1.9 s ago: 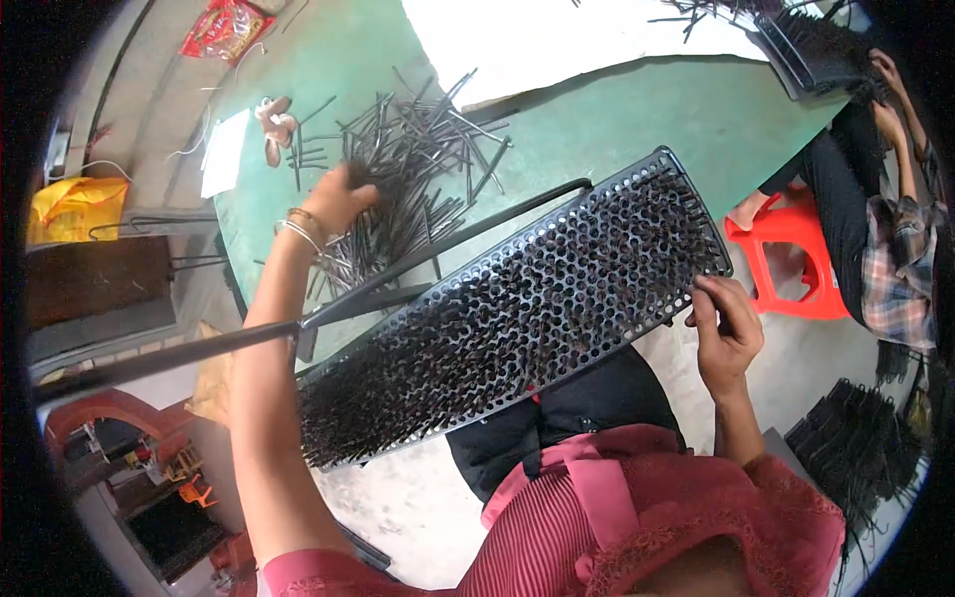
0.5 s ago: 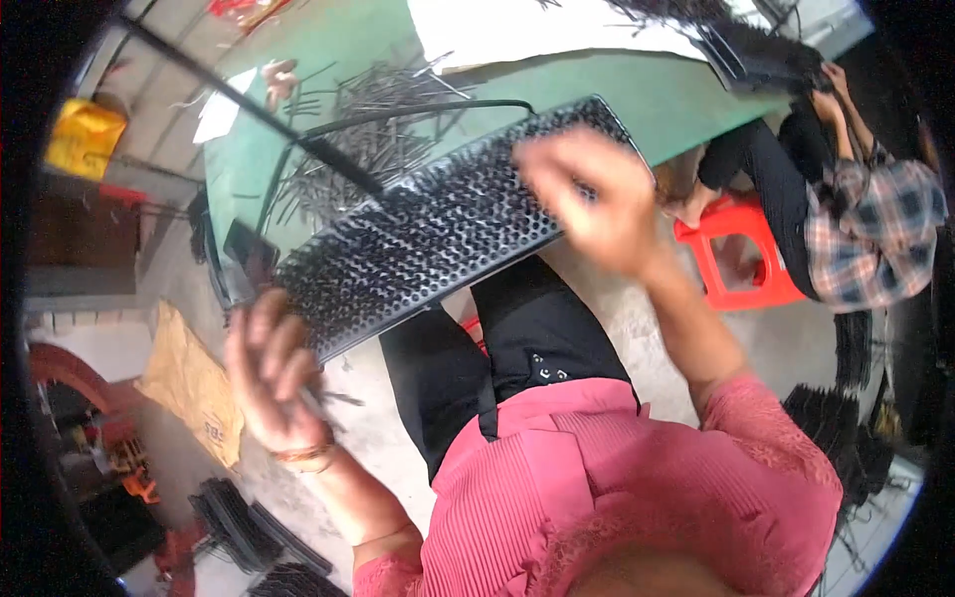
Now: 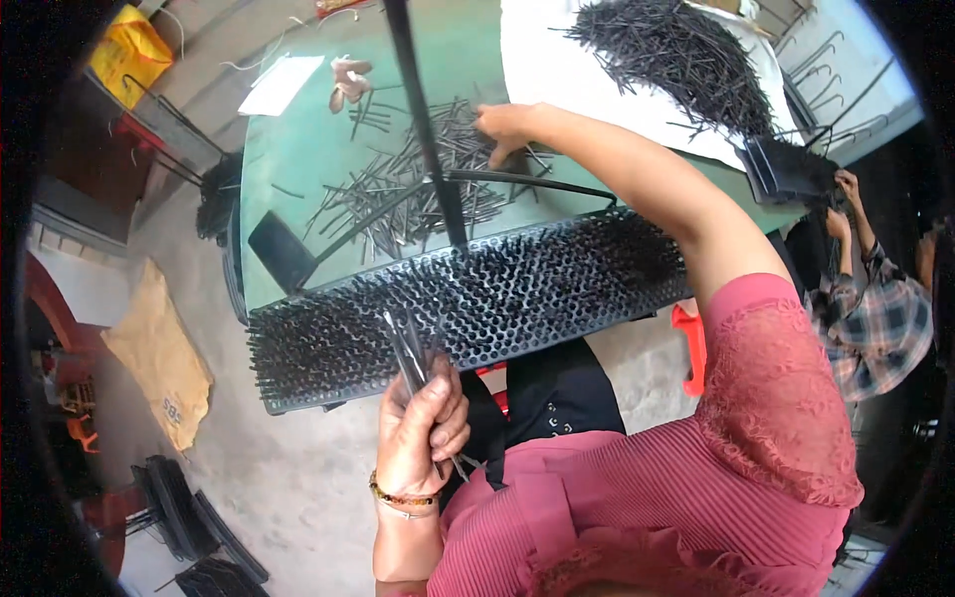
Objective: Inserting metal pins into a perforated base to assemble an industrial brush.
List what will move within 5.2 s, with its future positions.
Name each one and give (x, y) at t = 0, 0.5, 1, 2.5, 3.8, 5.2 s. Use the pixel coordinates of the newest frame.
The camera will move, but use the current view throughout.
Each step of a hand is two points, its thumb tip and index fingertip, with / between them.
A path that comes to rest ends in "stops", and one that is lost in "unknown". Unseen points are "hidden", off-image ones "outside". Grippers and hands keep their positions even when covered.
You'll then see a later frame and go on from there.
bundle of dark metal pins: (413, 363) (420, 348) (470, 348) (543, 402) (604, 360) (581, 368)
small bunch of dark metal pins: hidden (475, 131) (557, 77) (579, 428) hidden hidden
left hand: (439, 377)/(449, 359) (438, 353)/(455, 343) (498, 348)/(509, 335) (561, 405)/(558, 412) (623, 377)/(627, 374) (603, 376)/(612, 372)
right hand: (494, 156)/(482, 133) (491, 148)/(487, 140) (552, 92)/(548, 94) (598, 429)/(598, 418) (663, 292)/(658, 271) (643, 331)/(636, 321)

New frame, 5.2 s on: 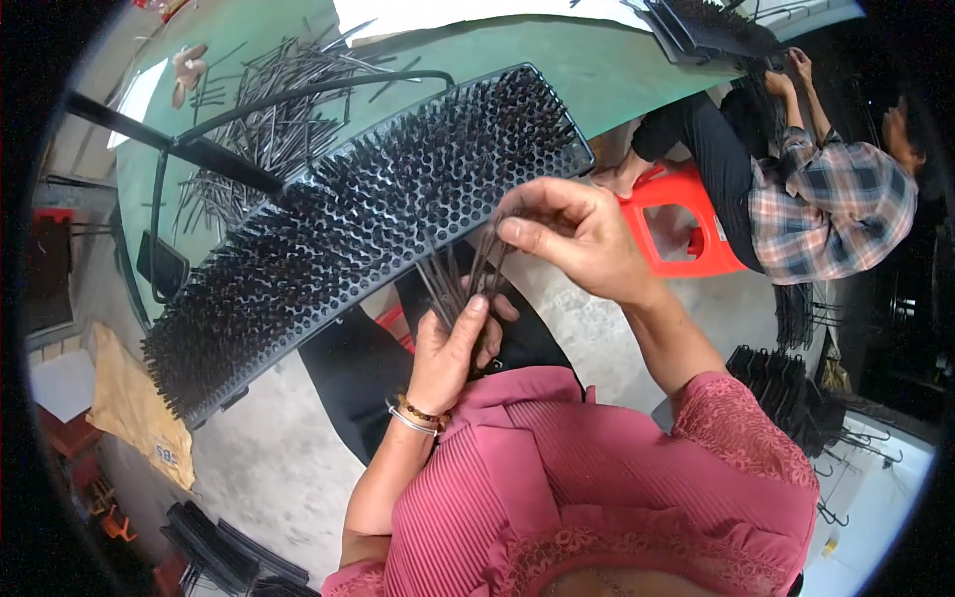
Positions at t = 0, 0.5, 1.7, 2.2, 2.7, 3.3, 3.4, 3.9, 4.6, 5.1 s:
bundle of dark metal pins: (454, 293) (449, 300) (456, 302) (460, 305) (454, 301) (468, 287) (467, 292) (469, 300) (474, 300) (478, 303)
left hand: (481, 298)/(500, 287) (473, 312)/(487, 299) (480, 317)/(495, 303) (485, 320)/(498, 307) (481, 311)/(501, 299) (489, 295)/(506, 313) (485, 298)/(503, 317) (489, 306)/(502, 308) (494, 309)/(505, 303) (498, 314)/(507, 304)
right hand: (508, 231)/(499, 220) (481, 175)/(469, 161) (465, 205)/(454, 194) (465, 217)/(459, 198) (490, 248)/(482, 221) (524, 210)/(513, 203) (532, 185)/(519, 173) (496, 183)/(492, 165) (473, 197)/(475, 177) (488, 194)/(476, 177)

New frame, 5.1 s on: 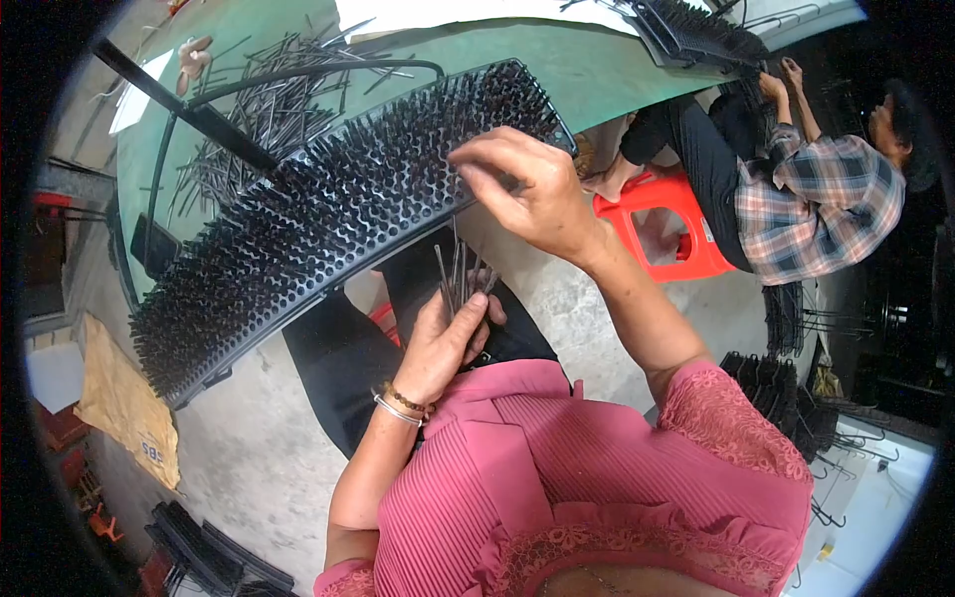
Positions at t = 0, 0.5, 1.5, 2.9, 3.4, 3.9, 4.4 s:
bundle of dark metal pins: (463, 284) (468, 271) (502, 250) (493, 244) stops
left hand: (482, 295)/(491, 286) (488, 283)/(501, 276) (514, 255)/(528, 251) (504, 250)/(518, 239) (511, 247)/(524, 241) stops
right hand: (473, 172)/(462, 155) (487, 241)/(478, 231) (530, 172)/(513, 170) (519, 213)/(510, 203) (562, 113)/(552, 98) (549, 130)/(541, 115) (530, 141)/(525, 120)

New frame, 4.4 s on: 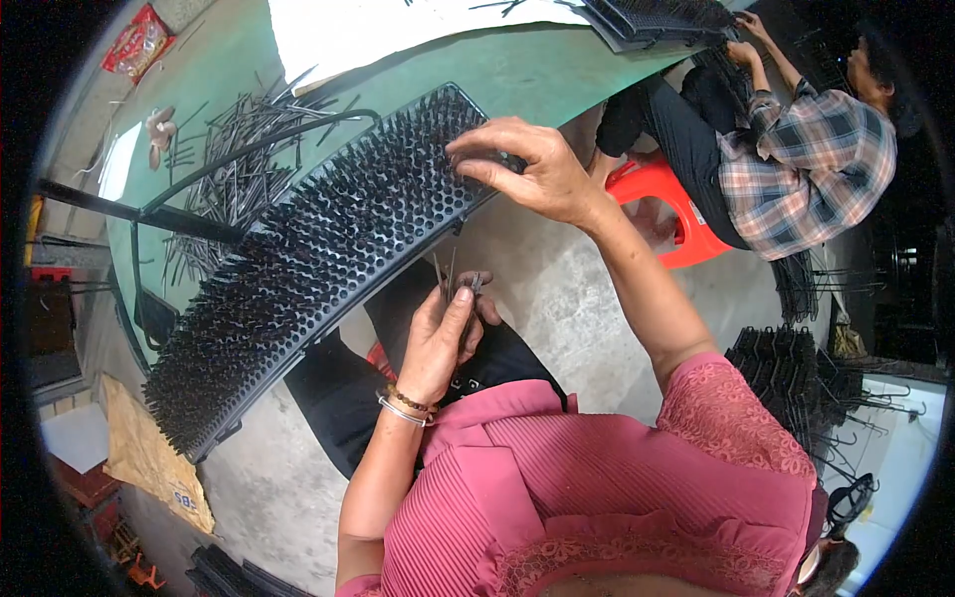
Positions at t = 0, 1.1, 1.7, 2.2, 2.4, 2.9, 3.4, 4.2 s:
bundle of dark metal pins: (455, 284) (463, 287) (481, 284) (479, 285) (479, 286) (478, 290) (471, 295) (470, 294)
left hand: (466, 287)/(487, 278) (482, 292)/(502, 289) (496, 288)/(512, 281) (495, 290)/(510, 286) (494, 291)/(510, 287) (497, 294)/(511, 290) (486, 288)/(503, 281) (493, 297)/(506, 287)
right hand: (469, 172)/(459, 152) (461, 263)/(459, 266) (527, 119)/(514, 112) (520, 126)/(509, 115) (514, 135)/(500, 122) (499, 151)/(485, 131) (492, 160)/(472, 135) (491, 167)/(470, 138)

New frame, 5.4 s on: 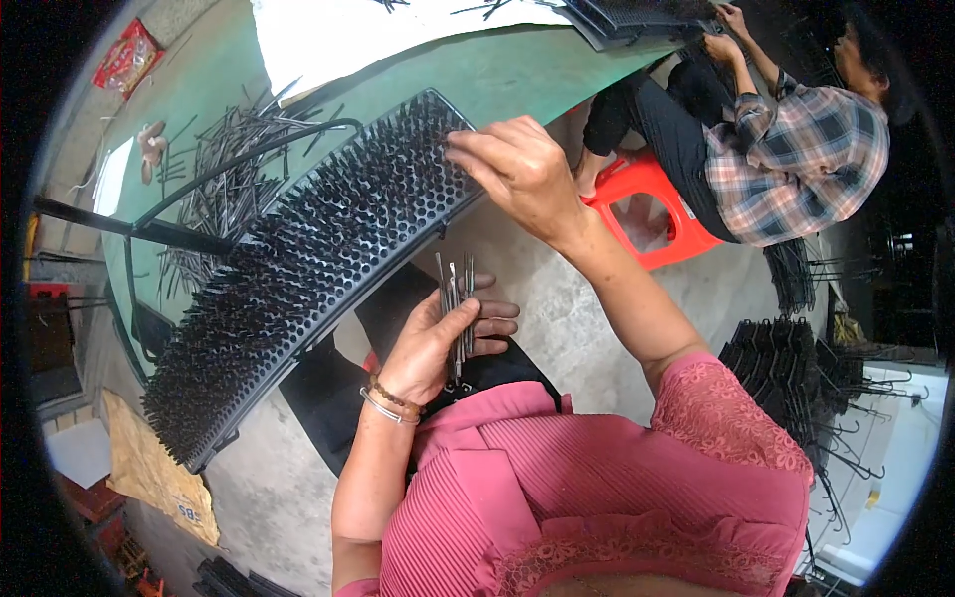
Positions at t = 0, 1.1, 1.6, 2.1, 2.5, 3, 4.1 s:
bundle of dark metal pins: (457, 303) (456, 293) (457, 291) (456, 289) (466, 284) (464, 302) (463, 305)
left hand: (477, 298)/(492, 282) (475, 293)/(491, 281) (474, 285)/(490, 273) (474, 285)/(490, 268) (484, 280)/(503, 269) (483, 287)/(502, 279) (481, 297)/(502, 285)
right hand: (461, 160)/(457, 140) (473, 172)/(471, 161) (480, 145)/(484, 136) (482, 164)/(483, 151) (480, 224)/(470, 220) (502, 123)/(494, 111) (490, 151)/(485, 136)

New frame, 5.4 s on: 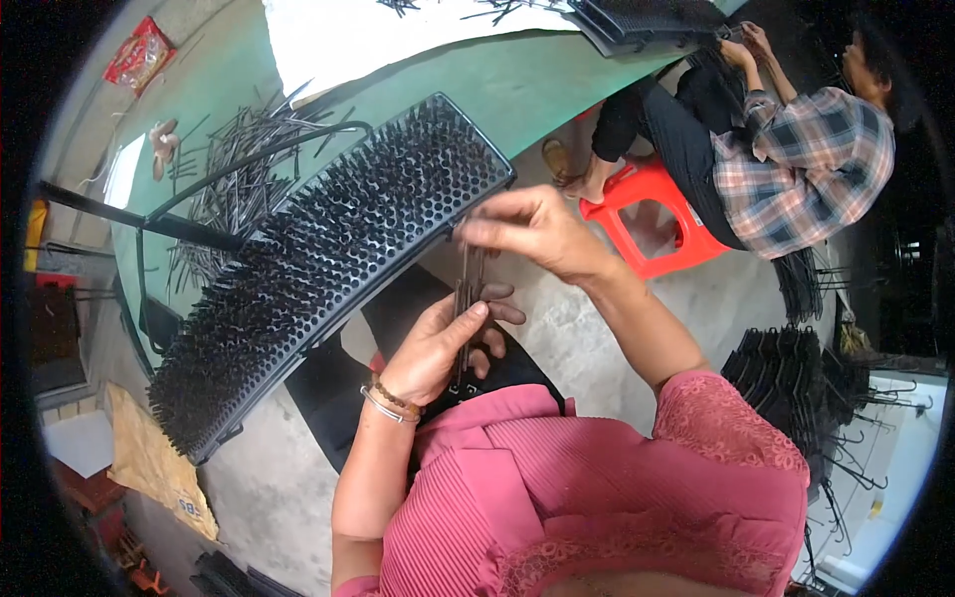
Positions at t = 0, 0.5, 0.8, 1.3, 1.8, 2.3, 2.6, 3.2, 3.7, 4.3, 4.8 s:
bundle of dark metal pins: (467, 304) (455, 314) (459, 318) (453, 311) (482, 282) (474, 283) (473, 284) (474, 283) (480, 269) (464, 161) (347, 78)
left hand: (484, 303)/(508, 298) (466, 314)/(489, 294) (465, 311)/(493, 297) (459, 296)/(487, 282) (488, 294)/(511, 288) (479, 289)/(502, 283) (479, 291)/(501, 286) (480, 296)/(502, 291) (487, 276)/(509, 277) (434, 240)/(430, 184) (428, 319)/(438, 277)
right hand: (472, 232)/(466, 235) (443, 181)/(436, 167) (433, 210)/(424, 191) (454, 255)/(448, 232) (493, 199)/(482, 195) (475, 148)/(466, 139) (472, 151)/(465, 142) (464, 190)/(463, 173) (478, 253)/(472, 251) (478, 170)/(476, 150) (387, 77)/(384, 65)

